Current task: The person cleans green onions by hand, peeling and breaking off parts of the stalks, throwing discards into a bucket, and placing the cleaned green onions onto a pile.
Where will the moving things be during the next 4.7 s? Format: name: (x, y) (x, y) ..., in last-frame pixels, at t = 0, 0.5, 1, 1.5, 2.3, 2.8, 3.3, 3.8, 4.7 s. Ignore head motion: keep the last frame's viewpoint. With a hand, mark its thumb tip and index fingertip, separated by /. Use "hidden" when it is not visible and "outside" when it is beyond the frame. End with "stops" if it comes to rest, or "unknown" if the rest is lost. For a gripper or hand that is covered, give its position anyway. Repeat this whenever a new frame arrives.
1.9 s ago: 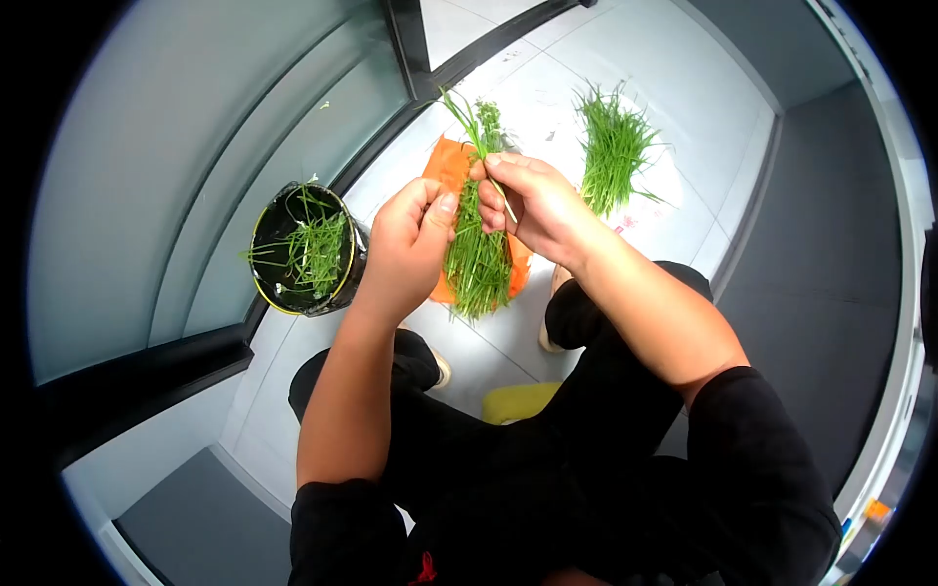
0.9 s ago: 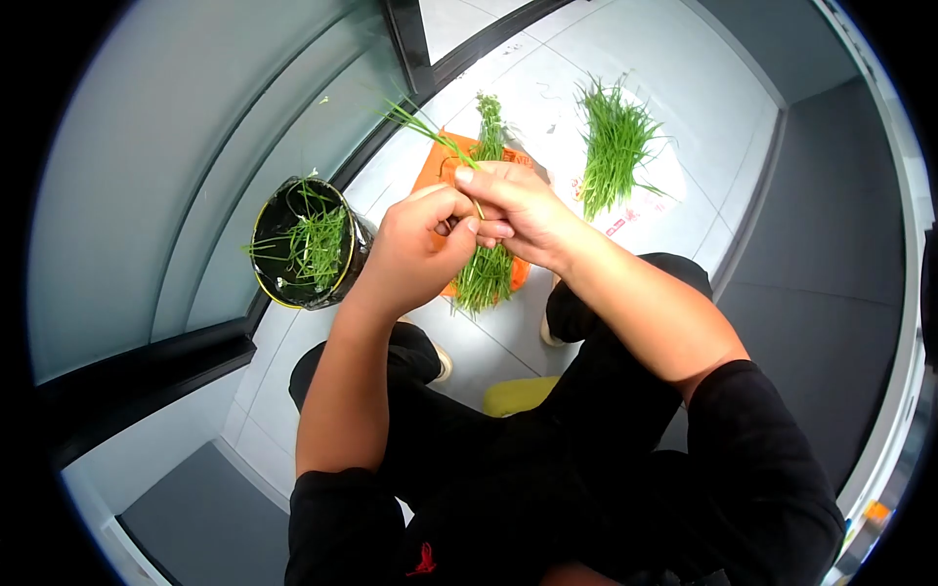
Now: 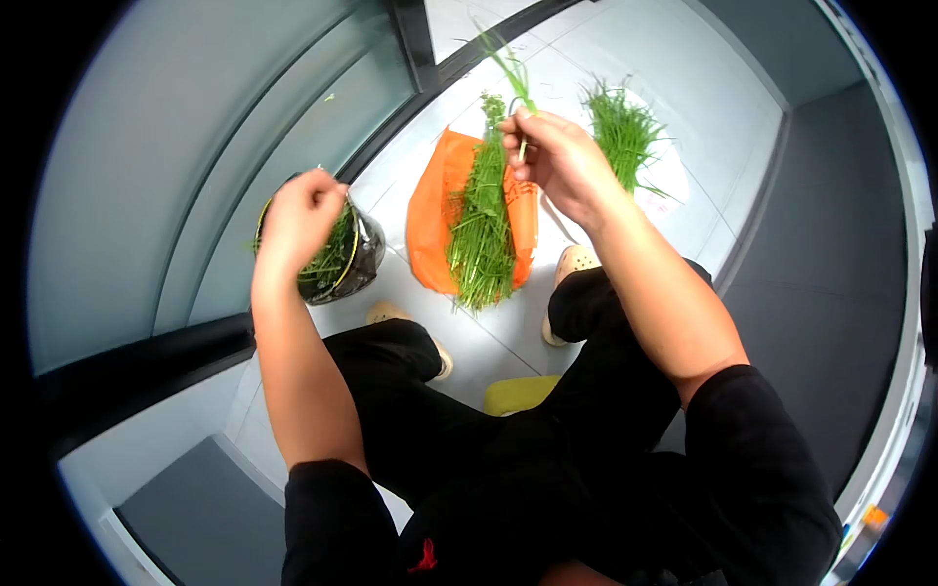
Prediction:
green onion stalk: (523, 97) (541, 104) (607, 78) (585, 78) (575, 81) (580, 82) (573, 83) (573, 83) hidden
left hand: (341, 189)/(334, 199) (287, 253)/(277, 250) (308, 242)/(306, 253) (300, 220)/(291, 231) (301, 232)/(301, 227) (304, 236)/(268, 210) (281, 208)/(276, 214) (272, 197)/(302, 197) (525, 132)/(527, 131)
right hand: (523, 112)/(507, 128) (539, 119)/(519, 133) (600, 86)/(577, 96) (583, 94)/(563, 106) (571, 93)/(554, 108) (575, 95)/(555, 108) (568, 96)/(548, 109) (566, 96)/(548, 109) (681, 69)/(670, 75)

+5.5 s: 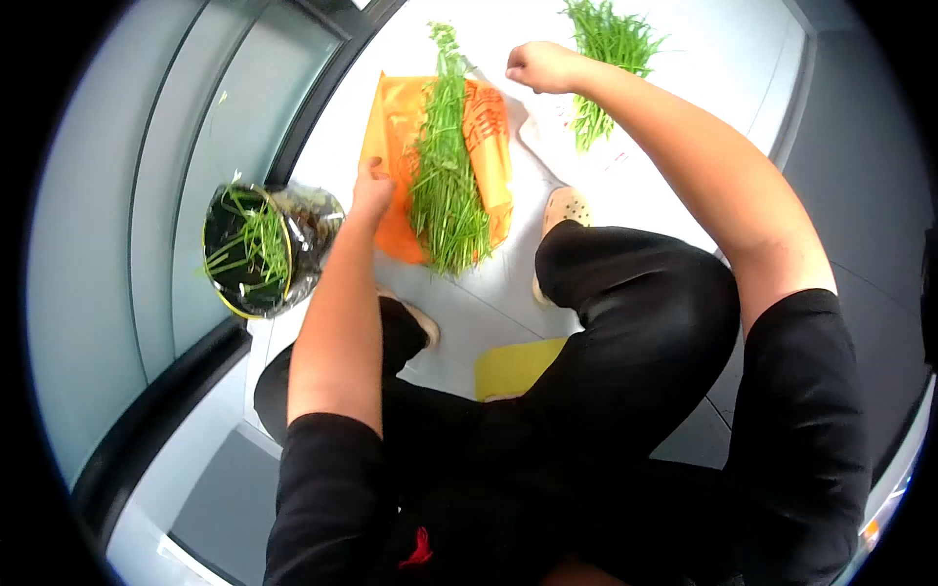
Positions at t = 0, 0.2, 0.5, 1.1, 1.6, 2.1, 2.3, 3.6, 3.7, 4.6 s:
green onion stalk: hidden hidden hidden (394, 190) (296, 183) (279, 212) (307, 205) (148, 317) (116, 361) (470, 102)
thin flowering stem: hidden hidden hidden hidden outside (267, 48) (362, 38) (289, 71) (215, 132) (235, 180)
left hand: (391, 177)/(378, 162) (429, 233)/(430, 227) (440, 238)/(433, 234) (384, 260)/(375, 265) (328, 297)/(346, 289) (297, 236)/(330, 230) (336, 246)/(365, 245) (135, 369)/(148, 350) (132, 363)/(149, 346) (432, 209)/(447, 244)
right hand: (507, 75)/(513, 73) (436, 150)/(447, 144) (460, 246)/(464, 253) (394, 215)/(406, 234) (309, 247)/(345, 276) (308, 214)/(341, 221) (294, 225)/(329, 239) (211, 261)/(232, 248) (241, 283)/(254, 265) (498, 16)/(481, 55)

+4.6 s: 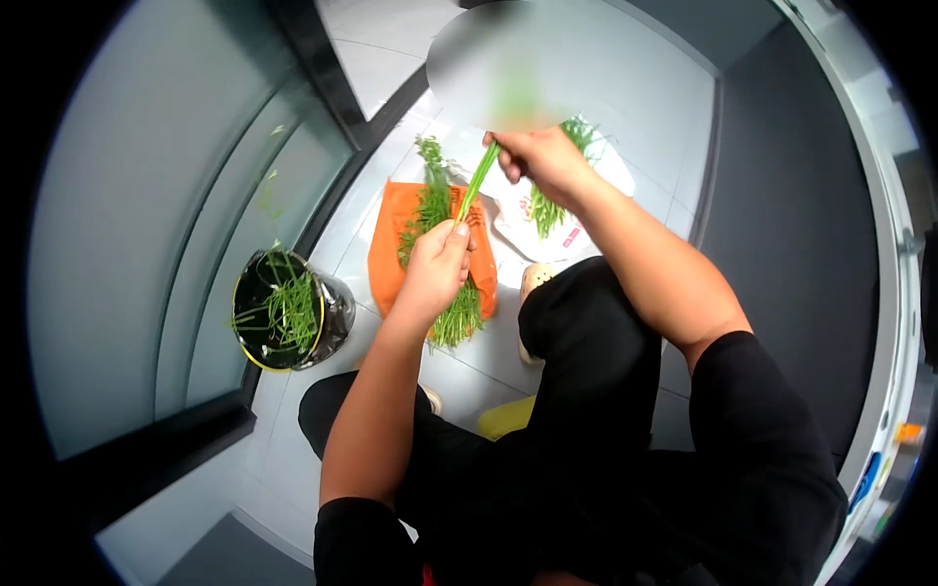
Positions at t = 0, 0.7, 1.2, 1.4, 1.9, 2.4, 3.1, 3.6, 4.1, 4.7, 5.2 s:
green onion stalk: (484, 167) (568, 176) hidden hidden hidden hidden hidden hidden hidden hidden hidden
green onion stalk: hidden hidden hidden hidden hidden (408, 267) (436, 191) (426, 186) (424, 194) (535, 80) (567, 186)
left hand: (464, 226)/(472, 249) (434, 287)/(429, 284) (414, 280)/(408, 278) (402, 288)/(401, 287) (418, 309)/(413, 311) (387, 291)/(386, 298) (406, 263)/(404, 276) (412, 248)/(413, 255) (424, 252)/(427, 249) (488, 226)/(488, 237) (488, 260)/(490, 261)
right hand: (495, 126)/(487, 146) (561, 186)/(570, 193) (513, 176)/(517, 182) (496, 171)/(501, 177) (454, 256)/(450, 251) (447, 247)/(454, 243) (422, 193)/(418, 211) (409, 202)/(410, 223) (410, 208)/(421, 226) (524, 92)/(522, 102) (563, 208)/(564, 215)

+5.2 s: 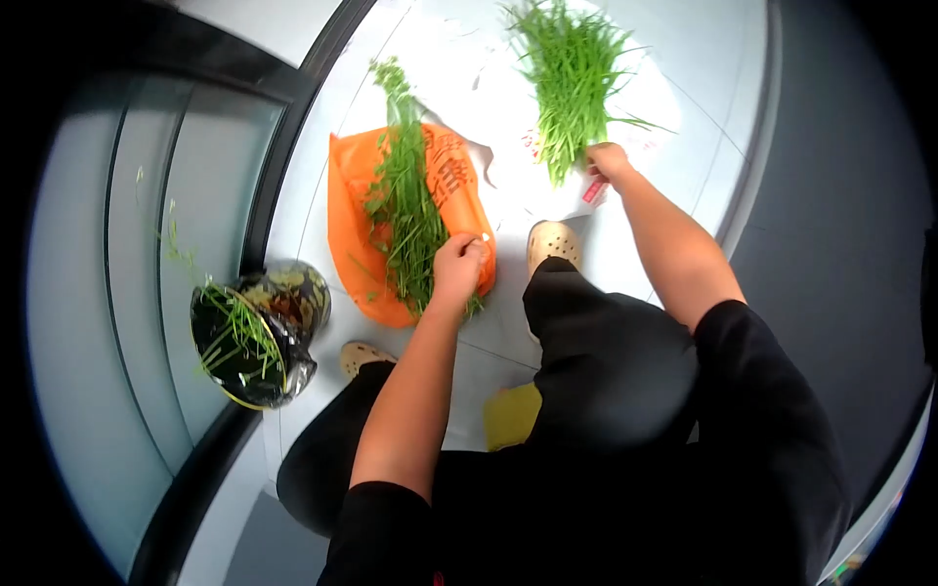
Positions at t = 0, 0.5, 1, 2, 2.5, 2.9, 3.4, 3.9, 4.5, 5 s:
green onion stalk: hidden hidden (385, 297) (313, 398) (289, 441) (274, 427) (296, 411) (298, 471) (382, 466) (293, 425)
thin flowering stem: hidden hidden hidden hidden hidden hidden hidden hidden (142, 310) (248, 362)
left hand: (478, 242)/(482, 238) (435, 325)/(429, 323) (371, 326)/(369, 340) (330, 438)/(353, 450) (293, 469)/(317, 477) (283, 415)/(310, 427) (324, 466)/(345, 478) (341, 489)/(361, 491) (408, 496)/(390, 495) (306, 460)/(336, 450)
right hand: (584, 149)/(584, 157) (549, 96)/(535, 97) (375, 458)/(377, 426) (325, 418)/(353, 432) (302, 459)/(330, 459) (377, 532)/(380, 517) (306, 397)/(299, 410) (266, 487)/(296, 478) (247, 340)/(251, 344) (271, 402)/(297, 410)

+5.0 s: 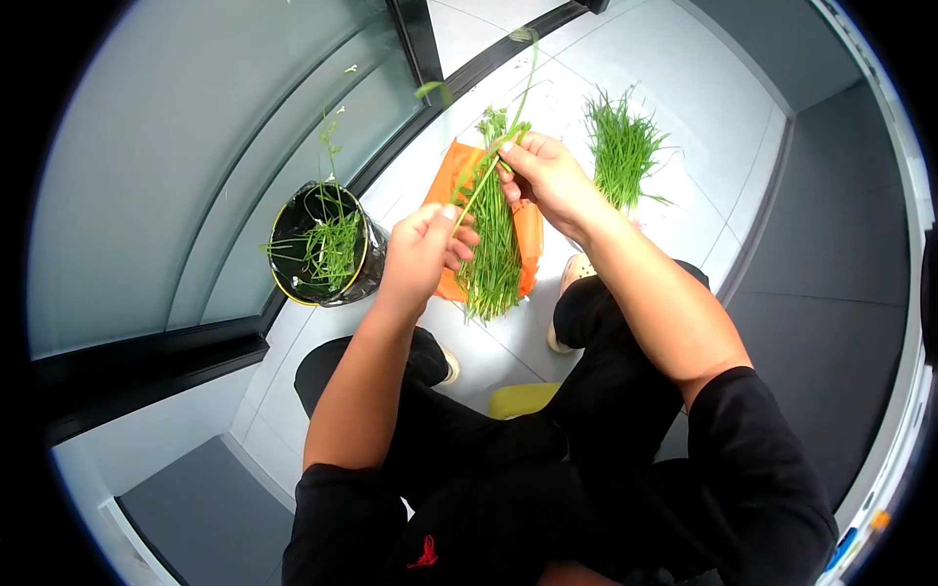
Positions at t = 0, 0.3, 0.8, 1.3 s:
green onion stalk: (484, 176) (372, 173) (457, 174) (451, 171)
thin flowering stem: (517, 117) (528, 134) (468, 113) (490, 108)
left hand: (459, 214)/(473, 229) (388, 189)/(414, 191) (464, 212)/(485, 219) (455, 206)/(472, 224)
right hand: (499, 146)/(500, 162) (529, 128)/(518, 138) (468, 183)/(477, 206) (467, 188)/(460, 210)

